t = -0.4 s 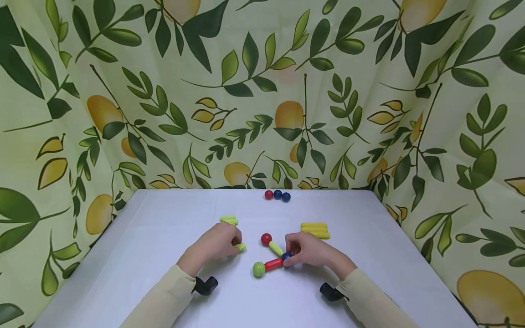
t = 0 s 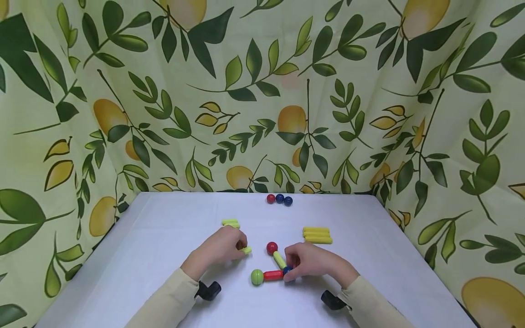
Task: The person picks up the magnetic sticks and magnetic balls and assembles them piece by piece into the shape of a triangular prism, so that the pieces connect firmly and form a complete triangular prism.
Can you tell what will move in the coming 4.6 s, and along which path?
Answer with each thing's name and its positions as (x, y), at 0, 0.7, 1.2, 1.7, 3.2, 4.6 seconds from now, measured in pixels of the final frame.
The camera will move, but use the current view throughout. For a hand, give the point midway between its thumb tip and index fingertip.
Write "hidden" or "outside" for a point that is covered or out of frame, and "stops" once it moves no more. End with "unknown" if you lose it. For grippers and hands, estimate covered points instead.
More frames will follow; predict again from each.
light green magnetic stick: (245, 251) (249, 250) (252, 246) (254, 245) (263, 244) (268, 255)
left hand: (247, 256) (250, 255) (254, 252) (257, 249) (265, 249) (260, 264)
right hand: (289, 277) (289, 270) (281, 245) (274, 250) (280, 249) (281, 249)

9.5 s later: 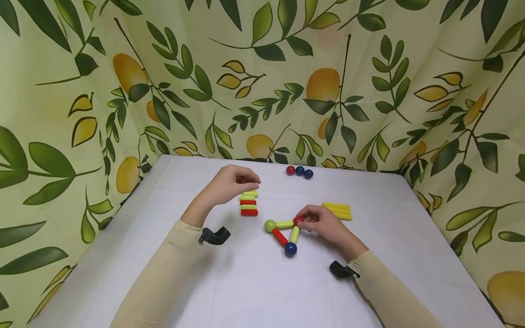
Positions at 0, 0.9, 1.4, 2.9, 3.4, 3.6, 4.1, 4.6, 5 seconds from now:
light green magnetic stick: (285, 224) (284, 225) (286, 224) (283, 236) stops
red magnetic stick: (249, 212) (252, 213) (253, 217) (277, 204) (279, 208) (280, 211) stops
left hand: (260, 187) (254, 216) (253, 219) (280, 207) (283, 210) (283, 212) stops
right hand: (300, 223) (300, 223) (300, 221) (291, 227) (289, 229) (289, 229) (289, 229) (291, 230) (297, 233)

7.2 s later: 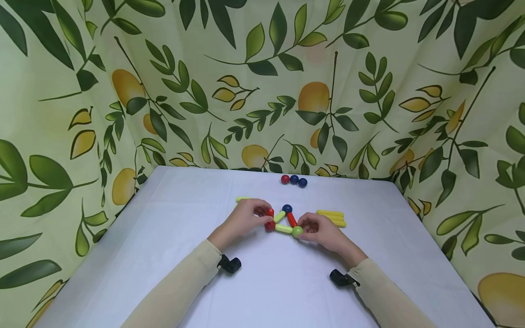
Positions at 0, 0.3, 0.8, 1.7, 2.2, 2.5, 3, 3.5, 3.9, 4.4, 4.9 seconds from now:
light green magnetic stick: hidden hidden (244, 218) (247, 219) (252, 211) (274, 196) (303, 204) (301, 218) stops
left hand: (275, 217) (273, 220) (249, 206) (249, 222) (255, 214) (276, 198) (306, 208) (305, 221) (305, 222) (304, 223) (302, 198)

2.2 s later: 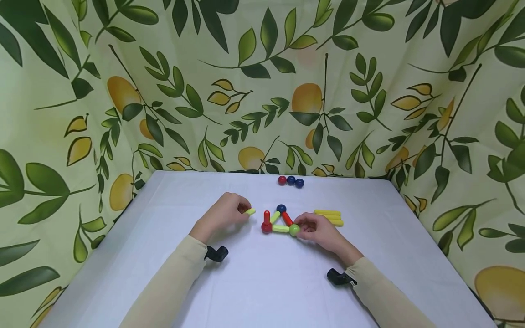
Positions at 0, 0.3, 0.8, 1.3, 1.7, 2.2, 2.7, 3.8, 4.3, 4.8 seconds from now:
light green magnetic stick: (249, 212) (269, 197) (298, 204) (297, 218) stops
red magnetic ball: (282, 180) (282, 180) (282, 180) (282, 180) (282, 180) (282, 180) (282, 180) (282, 180) (281, 181) (276, 189)
left hand: (252, 215) (272, 199) (302, 207) (301, 221) (301, 222) (300, 223) (298, 198) (282, 179) (284, 185) (280, 191)

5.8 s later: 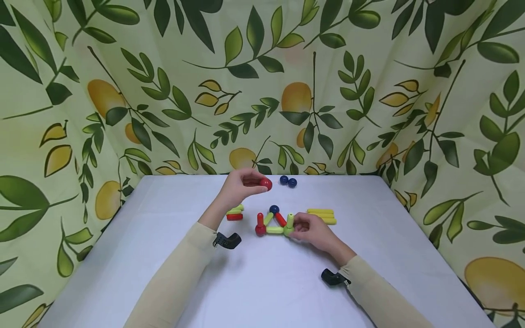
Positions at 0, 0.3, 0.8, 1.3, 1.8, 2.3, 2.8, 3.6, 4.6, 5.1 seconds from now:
red magnetic ball: (266, 184) (262, 193) (260, 203) (260, 209) stops
left hand: (269, 184) (265, 192) (263, 203) (263, 209) (264, 211) (262, 214) (259, 232) (263, 230) stops
right hand: (292, 231) (292, 231) (292, 232) (292, 231) (292, 231) (292, 231) (303, 215) (293, 176) (294, 185) (292, 184)

